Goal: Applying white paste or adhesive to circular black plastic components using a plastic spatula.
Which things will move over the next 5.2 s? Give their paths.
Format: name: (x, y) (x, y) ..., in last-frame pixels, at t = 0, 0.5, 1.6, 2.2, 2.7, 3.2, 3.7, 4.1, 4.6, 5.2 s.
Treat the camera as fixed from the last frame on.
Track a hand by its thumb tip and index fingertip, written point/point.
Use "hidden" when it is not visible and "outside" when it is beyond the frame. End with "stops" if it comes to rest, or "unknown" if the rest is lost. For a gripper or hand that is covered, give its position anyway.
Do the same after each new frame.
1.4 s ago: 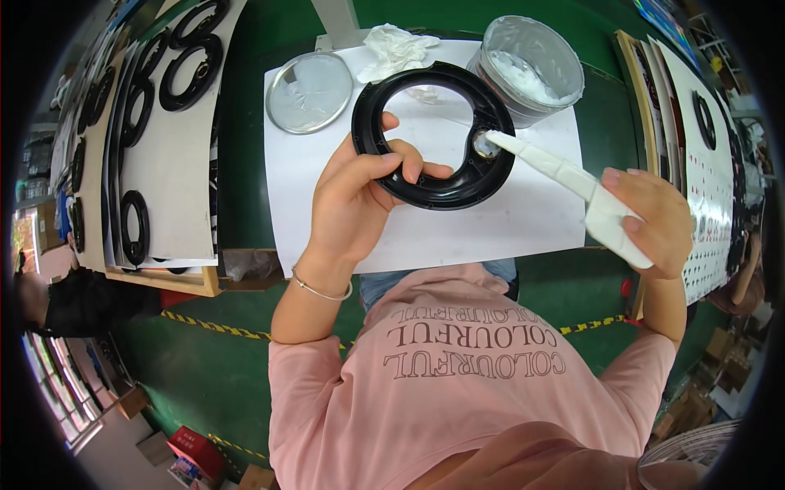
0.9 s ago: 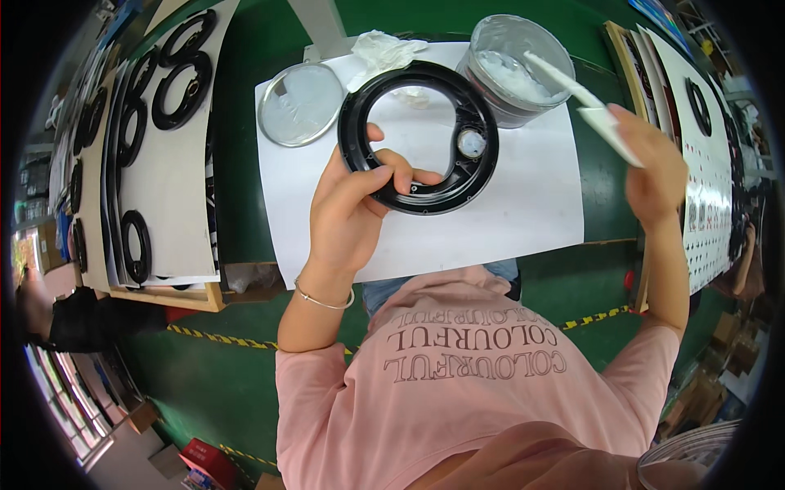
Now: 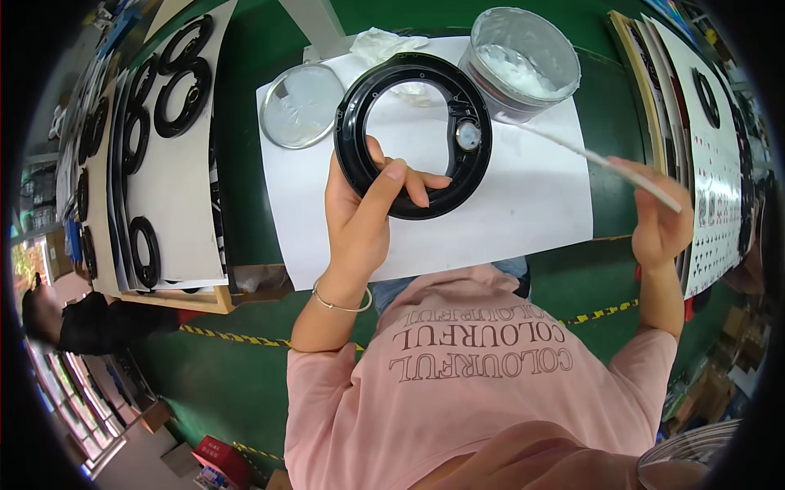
black plastic ring: (413, 135) (408, 136) (418, 134) (411, 130) (400, 129) (413, 133) (419, 138) (420, 137) (421, 134) (429, 134)
white plastic spatula: (604, 163) (585, 179) (575, 162) (549, 141) (601, 169) (601, 161) (581, 157) (580, 159) (574, 168) (583, 159)
left hand: (396, 164)/(384, 157) (391, 165)/(377, 158) (420, 184)/(404, 175) (409, 170)/(397, 161) (379, 157)/(372, 144) (410, 175)/(391, 171) (419, 185)/(402, 178) (420, 183)/(405, 172) (419, 178)/(402, 172) (423, 174)/(410, 168)
right hand: (651, 182)/(652, 161) (619, 199)/(620, 187) (605, 188)/(606, 160) (584, 159)/(572, 142) (624, 199)/(620, 183) (639, 176)/(635, 149) (618, 171)/(613, 142) (615, 177)/(615, 150) (608, 190)/(606, 175) (624, 176)/(620, 160)

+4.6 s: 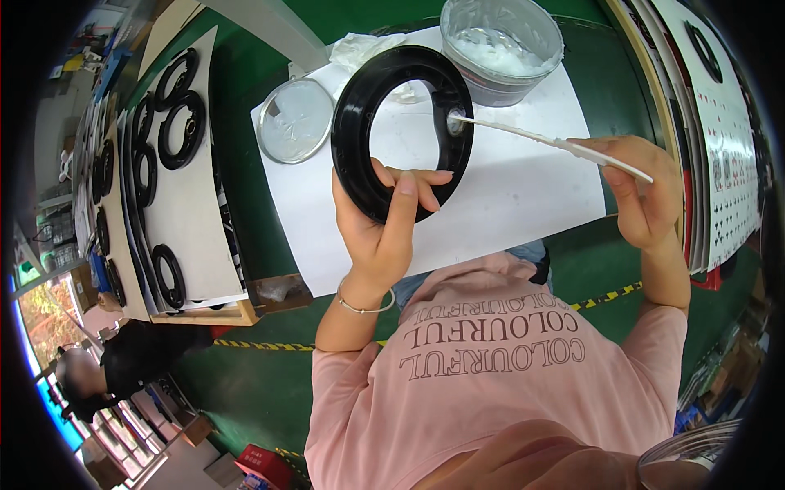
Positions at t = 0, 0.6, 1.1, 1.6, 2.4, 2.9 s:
black plastic ring: (402, 134) (412, 132) (385, 135) (386, 141) (396, 136) (388, 138)
white plastic spatula: (568, 146) (579, 134) (583, 136) (625, 111) (611, 109) (604, 112)
left hand: (407, 178)/(388, 175) (412, 172)/(397, 169) (368, 167)/(356, 164) (375, 175)/(361, 172) (373, 170)/(360, 150) (367, 174)/(356, 154)
right hand: (608, 165)/(602, 149) (626, 147)/(619, 130) (618, 168)/(610, 152) (665, 124)/(654, 102) (651, 120)/(631, 104) (632, 121)/(623, 98)

